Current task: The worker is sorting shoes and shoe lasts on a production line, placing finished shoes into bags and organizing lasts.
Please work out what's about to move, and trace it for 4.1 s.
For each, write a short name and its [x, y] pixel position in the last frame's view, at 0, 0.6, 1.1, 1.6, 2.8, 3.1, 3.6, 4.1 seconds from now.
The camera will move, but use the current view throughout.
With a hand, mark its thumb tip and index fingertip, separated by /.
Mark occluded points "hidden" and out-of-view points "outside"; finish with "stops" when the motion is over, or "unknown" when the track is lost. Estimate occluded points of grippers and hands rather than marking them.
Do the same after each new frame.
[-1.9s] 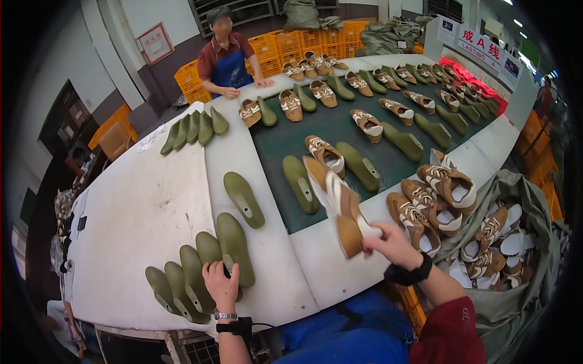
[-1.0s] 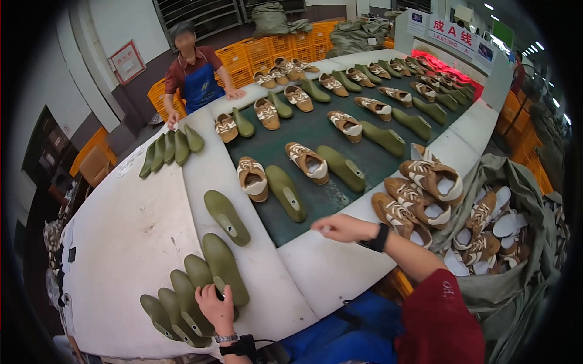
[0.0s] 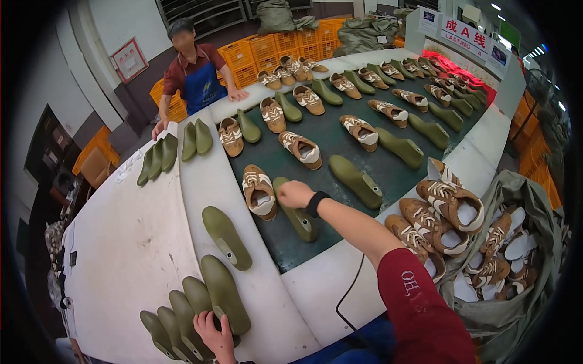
green shoe last: [227, 238] [227, 238] [227, 238] [227, 238] [261, 232] [315, 281] [308, 301] [309, 300]
green shoe last: [225, 293] [225, 293] [232, 283] [280, 293] [280, 302] stops
green shoe last: [200, 300] [201, 299] [219, 306] [251, 316] [251, 314] [246, 311] [251, 313] [251, 313]
left hand: [223, 319]/[212, 315] [225, 314]/[207, 309] [238, 319]/[210, 309] [297, 331]/[265, 316] [295, 332]/[284, 319] [293, 325]/[279, 313] [198, 331]/[178, 324] [161, 335]/[145, 329]
right hand: [284, 200]/[283, 199] [264, 256]/[256, 249] [228, 318]/[224, 304] [267, 308]/[253, 293] [265, 235]/[257, 213] [336, 304]/[323, 279] [315, 328]/[311, 296] [313, 331]/[309, 300]

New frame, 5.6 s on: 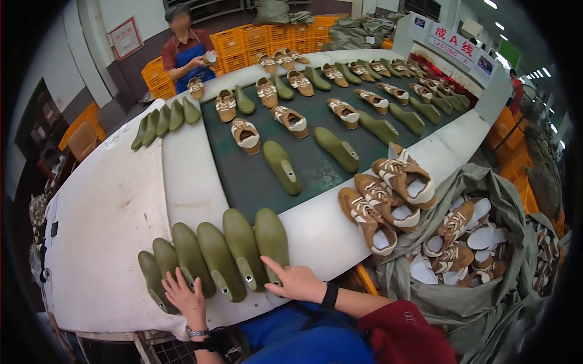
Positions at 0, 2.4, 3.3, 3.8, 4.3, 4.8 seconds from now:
green shoe last: [272, 244] [260, 258] [259, 254] [261, 253] [262, 247] [245, 181]
green shoe last: [169, 266] [165, 274] [167, 271] stops
green shoe last: [154, 278] [144, 287] [144, 287] [146, 277] [144, 281] [146, 274]
left hand: [196, 282]/[176, 271] [220, 298]/[195, 280] [192, 303]/[171, 292] [167, 282]/[158, 281] [173, 284]/[159, 279] [172, 283]/[160, 279]
right hand: [268, 287]/[264, 257] [284, 292]/[278, 245] [284, 290]/[279, 242] [278, 295]/[278, 250] [291, 272]/[288, 239] [260, 196]/[256, 174]

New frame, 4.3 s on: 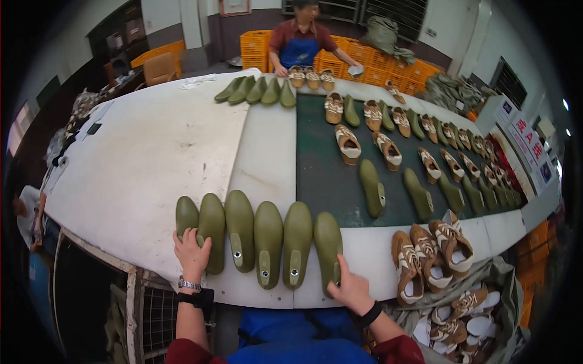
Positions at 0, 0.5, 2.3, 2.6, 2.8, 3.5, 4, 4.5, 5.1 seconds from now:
green shoe last: [329, 250] [332, 185] [336, 185] [348, 188] [346, 190] [360, 195] stops
brown sneaker upper with white stripes: [452, 246] [452, 246] [452, 246] [452, 246] [452, 246] [452, 246] [465, 183] [326, 173] [337, 164]
left hand: [210, 238]/[198, 227] [211, 237]/[199, 226] [201, 234]/[191, 224] [202, 232]/[191, 223] [201, 233]/[191, 223] [196, 231]/[186, 222] [198, 233]/[188, 224] [208, 242]/[196, 230] [208, 240]/[197, 229]
right hand: [333, 284]/[347, 254] [333, 204]/[340, 184] [330, 204]/[337, 186] [343, 208]/[348, 188] [343, 209]/[345, 190] [423, 251]/[425, 242] [472, 218]/[470, 213] [326, 176]/[330, 176] [342, 195]/[338, 188]

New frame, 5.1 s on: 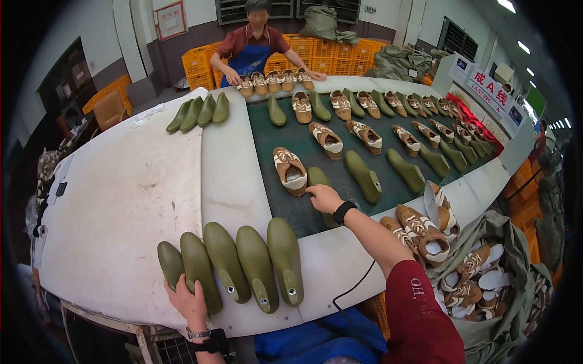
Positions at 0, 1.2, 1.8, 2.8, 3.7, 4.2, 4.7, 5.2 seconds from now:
green shoe last: [284, 260] [300, 253] [293, 216] [281, 199] [281, 194] [285, 192] [287, 191] [291, 198]
brown sneaker upper with white stripes: [399, 237] [399, 237] [399, 237] [399, 237] [399, 237] [399, 237] [399, 237] [400, 250]
right hand: [313, 198]/[307, 191] [299, 273]/[294, 269] [293, 221]/[286, 206] [283, 217]/[282, 193] [285, 211]/[280, 192] [289, 210]/[283, 192] [284, 215]/[279, 190] [418, 252]/[419, 242]

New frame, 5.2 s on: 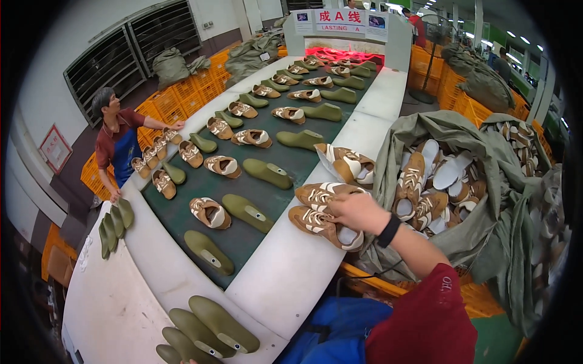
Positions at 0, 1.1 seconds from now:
brown sneaker upper with white stripes: [324, 227] [265, 277]
right hand: [338, 219]/[333, 209] [299, 279]/[297, 273]

